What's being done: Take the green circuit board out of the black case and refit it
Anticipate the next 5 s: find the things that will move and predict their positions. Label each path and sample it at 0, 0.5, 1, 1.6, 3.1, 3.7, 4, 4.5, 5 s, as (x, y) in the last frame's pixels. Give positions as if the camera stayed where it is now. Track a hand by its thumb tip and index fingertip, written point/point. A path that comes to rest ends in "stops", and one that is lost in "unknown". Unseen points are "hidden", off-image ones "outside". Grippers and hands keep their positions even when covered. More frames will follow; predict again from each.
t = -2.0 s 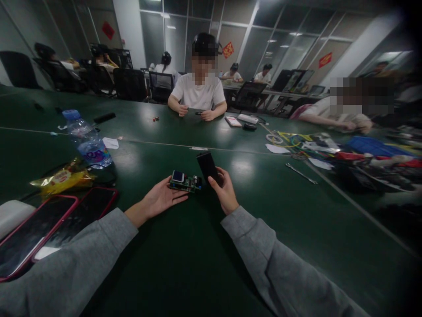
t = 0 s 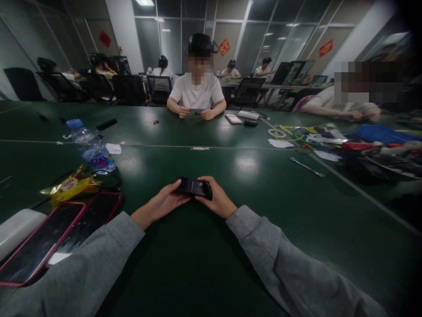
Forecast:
right hand: (198, 198)/(199, 180) (197, 197)/(199, 178) (205, 186)/(203, 177) (206, 183)/(205, 176) (197, 196)/(199, 177) (199, 194)/(197, 177) stops

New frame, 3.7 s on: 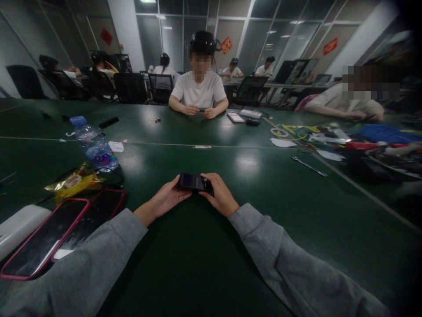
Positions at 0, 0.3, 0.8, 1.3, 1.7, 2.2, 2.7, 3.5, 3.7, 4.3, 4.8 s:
black plastic case: (196, 182) (196, 183) (196, 183) (199, 181) (199, 182) (216, 166) (215, 166) (202, 180) (200, 180) (198, 183) (197, 182)
right hand: (201, 192)/(200, 175) (202, 192)/(200, 176) (201, 193)/(200, 175) (202, 191)/(203, 174) (202, 192)/(204, 176) (216, 179)/(228, 164) (216, 177)/(224, 164) (204, 189)/(207, 172) (204, 191)/(206, 173) (201, 194)/(201, 176) (201, 193)/(201, 174)

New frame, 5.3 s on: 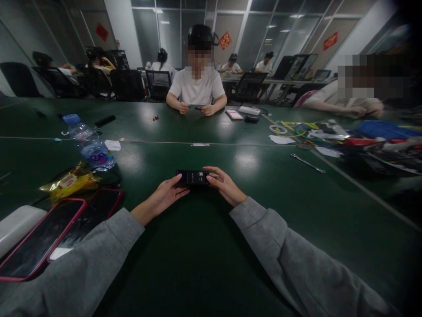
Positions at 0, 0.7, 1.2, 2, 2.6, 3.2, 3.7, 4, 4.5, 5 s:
right hand: (207, 177)/(205, 169) (209, 177)/(206, 170) (199, 192)/(200, 175) (200, 191)/(201, 175) (207, 177)/(204, 169) stops

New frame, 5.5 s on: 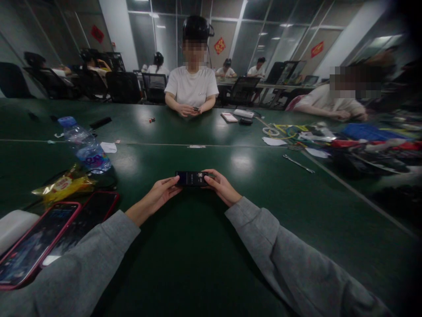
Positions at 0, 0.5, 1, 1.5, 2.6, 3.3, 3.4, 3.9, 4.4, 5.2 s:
black plastic case: (193, 179) (194, 181) (195, 181) (191, 179) (190, 179) (190, 179) (191, 179) (194, 181) (198, 170) (206, 167)
left hand: (179, 178)/(181, 178) (180, 177)/(182, 178) (180, 180)/(182, 179) (180, 181)/(182, 179) (179, 182)/(180, 177) (179, 181)/(181, 178) (179, 181)/(181, 178) (179, 180)/(179, 175) (178, 178)/(178, 174) (184, 190)/(181, 176)
right hand: (205, 177)/(203, 173) (197, 192)/(199, 172) (197, 191)/(197, 175) (202, 181)/(199, 169) (205, 179)/(201, 170) (203, 180)/(199, 174) (199, 186)/(199, 175) (198, 191)/(198, 175) (205, 179)/(206, 167) (212, 172)/(209, 167)

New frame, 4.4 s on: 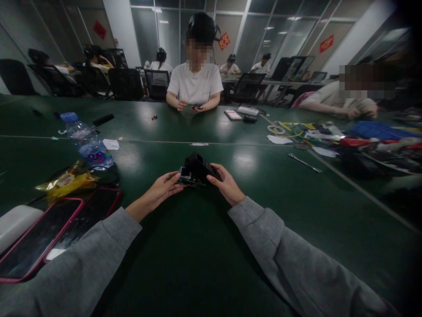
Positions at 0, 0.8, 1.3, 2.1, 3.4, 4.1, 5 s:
black plastic case: (201, 167) (209, 165) (200, 173) (194, 184) (192, 186) (192, 185) (197, 180)
left hand: (180, 176)/(180, 172) (186, 188)/(184, 174) (185, 193)/(181, 180) (191, 197)/(186, 168) (191, 195)/(186, 176) (191, 194)/(184, 170) (185, 177)/(185, 176)
right hand: (208, 177)/(209, 165) (215, 169)/(212, 165) (205, 181)/(205, 169) (199, 192)/(197, 176) (202, 185)/(196, 172) (205, 183)/(203, 167) (208, 177)/(206, 166)

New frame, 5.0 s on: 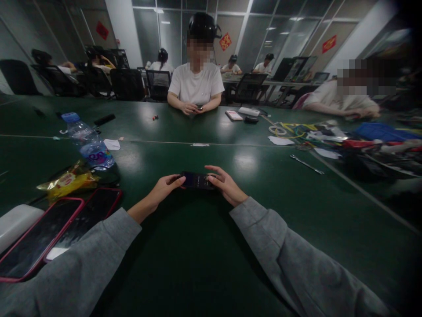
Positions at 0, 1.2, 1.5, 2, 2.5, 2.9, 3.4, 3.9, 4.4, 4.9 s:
black plastic case: (197, 180) (193, 176) (194, 175) (195, 176) (197, 182) (199, 180) (200, 177) (213, 166) (212, 165) (210, 167)
left hand: (185, 178)/(185, 177) (180, 173)/(184, 175) (180, 172)/(184, 175) (181, 172)/(184, 175) (184, 176)/(187, 177) (183, 174)/(184, 175) (188, 189)/(182, 173) stops
right hand: (209, 178)/(206, 167) (209, 179)/(207, 170) (210, 178)/(208, 170) (209, 178)/(207, 170) (199, 195)/(201, 177) (200, 191)/(202, 174) (202, 186)/(204, 171) (215, 170)/(219, 164) stops

